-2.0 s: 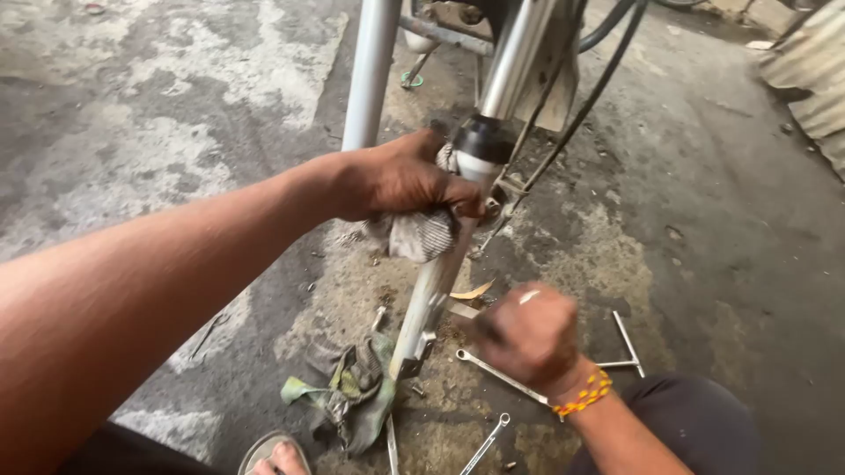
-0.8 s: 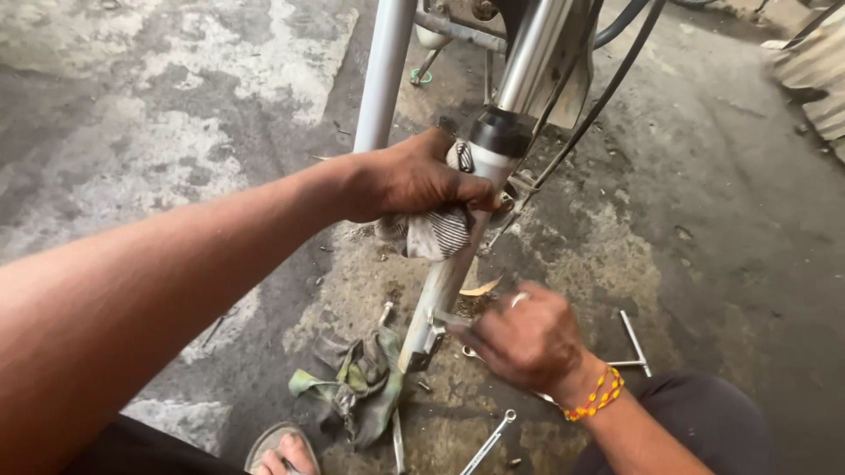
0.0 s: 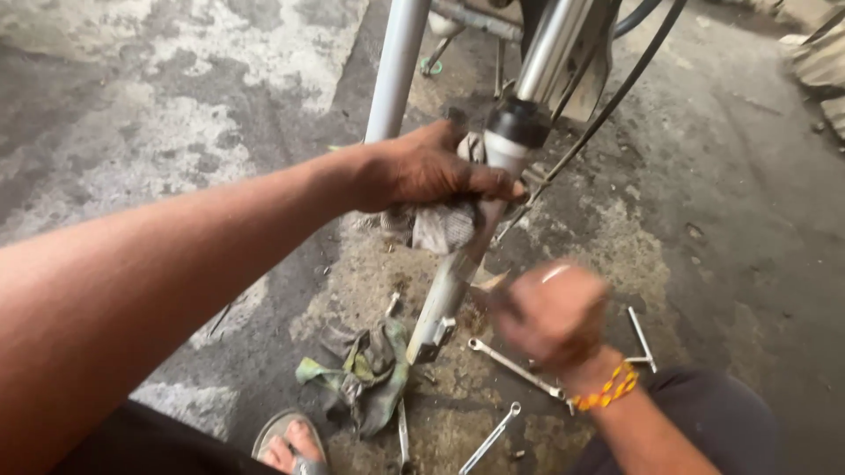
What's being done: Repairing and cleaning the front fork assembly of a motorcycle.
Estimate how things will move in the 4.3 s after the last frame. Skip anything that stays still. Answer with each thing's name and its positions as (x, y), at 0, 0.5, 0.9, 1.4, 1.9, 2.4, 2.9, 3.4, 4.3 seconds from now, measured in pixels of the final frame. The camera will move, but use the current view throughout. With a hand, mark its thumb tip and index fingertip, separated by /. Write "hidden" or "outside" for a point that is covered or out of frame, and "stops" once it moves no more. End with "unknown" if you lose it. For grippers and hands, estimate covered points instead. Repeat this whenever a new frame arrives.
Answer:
dirty striped work glove rag: (444, 224) (430, 228) (423, 227) (428, 225) (424, 226) (413, 224) (420, 228) (443, 223) (431, 207)
flat metal scraper blade: (483, 280) (468, 296) (479, 284) (503, 269) (502, 262) (510, 258) (487, 270) (480, 271) (505, 226)
left hand: (518, 196)/(481, 201) (514, 197)/(495, 205) (504, 197)/(473, 197) (500, 186)/(454, 196) (493, 184)/(449, 203) (483, 183)/(444, 203) (499, 185)/(480, 185) (536, 175)/(525, 162) (514, 139)/(507, 134)
right hand: (492, 291)/(521, 306) (490, 313)/(504, 324) (492, 307)/(513, 317) (503, 286)/(530, 294) (502, 280)/(526, 286) (504, 257)/(530, 284) (484, 281)/(519, 300) (486, 287)/(515, 302) (504, 236)/(538, 264)

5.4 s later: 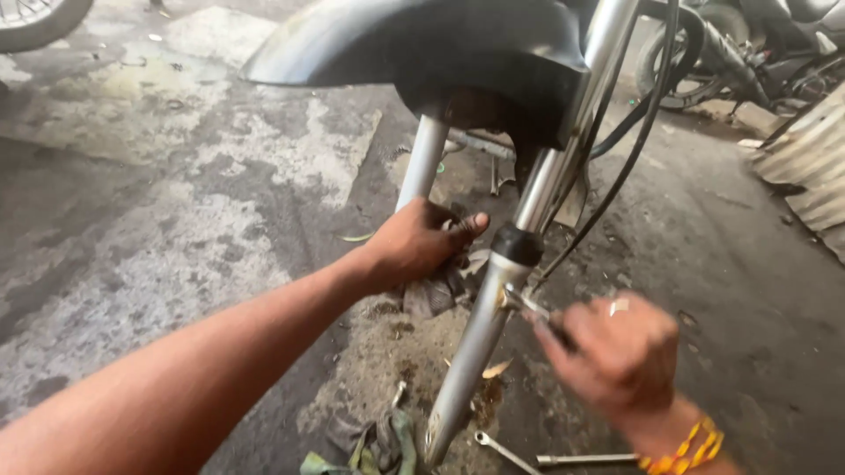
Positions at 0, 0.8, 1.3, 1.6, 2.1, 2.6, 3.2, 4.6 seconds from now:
dirty striped work glove rag: (432, 293) (426, 303) (416, 308) (406, 322) (442, 345) (457, 354) (452, 357) (550, 313)
flat metal scraper blade: (532, 307) (504, 308) (502, 294) (488, 321) (439, 441) (461, 431) (443, 472) hidden
silver lower fork leg with black seal: (479, 336) (479, 336) (479, 336) (479, 336) (467, 354) (468, 353) (463, 354) (477, 339)
left hand: (487, 219)/(457, 258) (487, 232)/(438, 273) (477, 263)/(455, 280) (455, 299)/(444, 294) (501, 317)/(496, 302) (502, 318)/(478, 309) (498, 322)/(477, 301) (514, 246)/(510, 257)
right hand: (535, 316)/(569, 335) (523, 309)/(555, 318) (505, 295)/(546, 296) (499, 321)/(538, 319) (457, 442)/(466, 445) (463, 447)/(481, 454) outside (546, 335)/(560, 318)

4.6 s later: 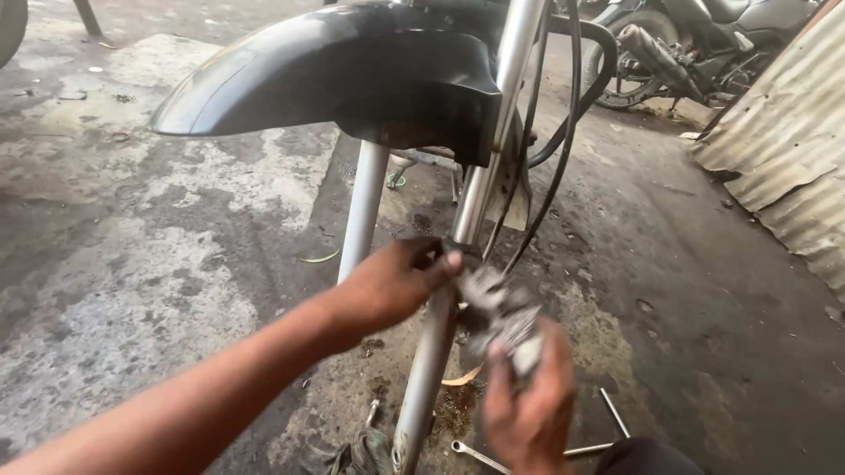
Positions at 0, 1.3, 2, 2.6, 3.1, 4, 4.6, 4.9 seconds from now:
dirty striped work glove rag: (504, 321) (417, 437) (450, 410) (418, 446) (477, 355) (442, 385) (447, 429) (459, 250)
silver lower fork leg with black seal: (432, 356) (431, 356) (425, 362) (448, 349) (439, 353) (437, 356) (433, 358) (422, 379)
left hand: (460, 260)/(461, 270) (456, 274)/(444, 278) (456, 301)/(449, 293) (471, 313)/(447, 296) (441, 295)/(453, 281) (469, 314)/(475, 287) (456, 320)/(462, 281) (462, 286)/(469, 284)
right hand: (501, 344)/(516, 324) (404, 439)/(439, 409) (446, 406)/(450, 372) (419, 424)/(429, 397) (485, 357)/(489, 345) (455, 381)/(459, 363) (488, 379)/(489, 358) (445, 266)/(455, 250)

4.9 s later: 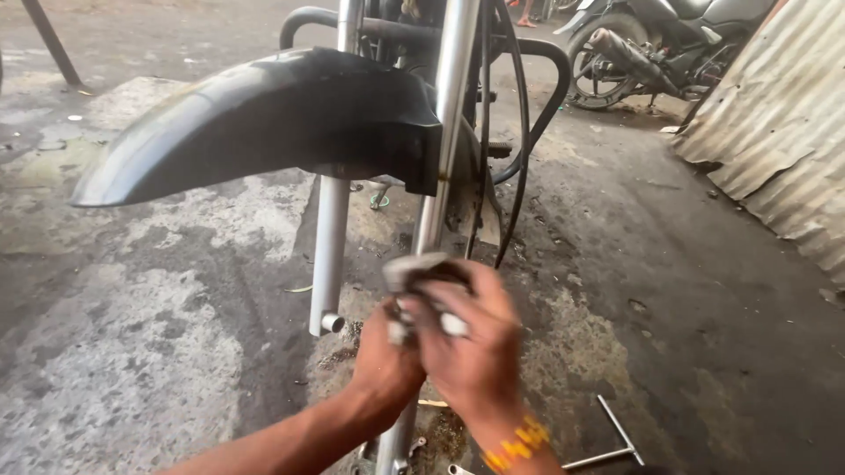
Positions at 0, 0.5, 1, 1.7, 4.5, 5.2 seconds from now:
dirty striped work glove rag: (422, 284) (465, 251) (474, 238) (409, 248) (467, 422) (470, 420)
silver lower fork leg with black seal: (397, 416) (410, 386) (406, 380) (407, 386) (424, 365) (424, 365)
left hand: (434, 315)/(443, 312) (449, 364)/(440, 350) (431, 363)/(434, 336) (437, 362)/(442, 352) unknown
right hand: (408, 302)/(420, 284) (487, 268)/(488, 253) (492, 270)/(492, 263) (431, 271)/(412, 252) (451, 400)/(458, 392) (453, 397)/(457, 390)

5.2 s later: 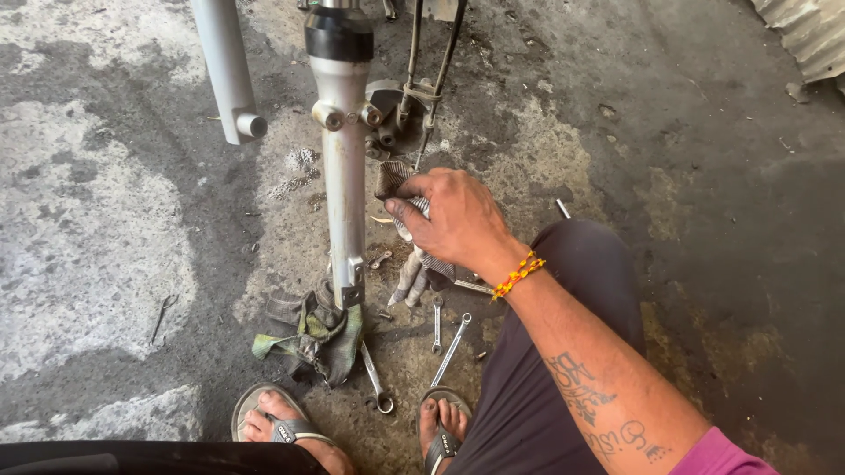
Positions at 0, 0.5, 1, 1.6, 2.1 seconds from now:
dirty striped work glove rag: (412, 231) (416, 235) (414, 242) (369, 31) outside
silver lower fork leg with black seal: (345, 165) (345, 165) (345, 165) (345, 165) (328, 157)
right hand: (391, 208)/(397, 202) (396, 210)/(406, 202) (393, 215)/(404, 203) (351, 53)/(361, 47) outside

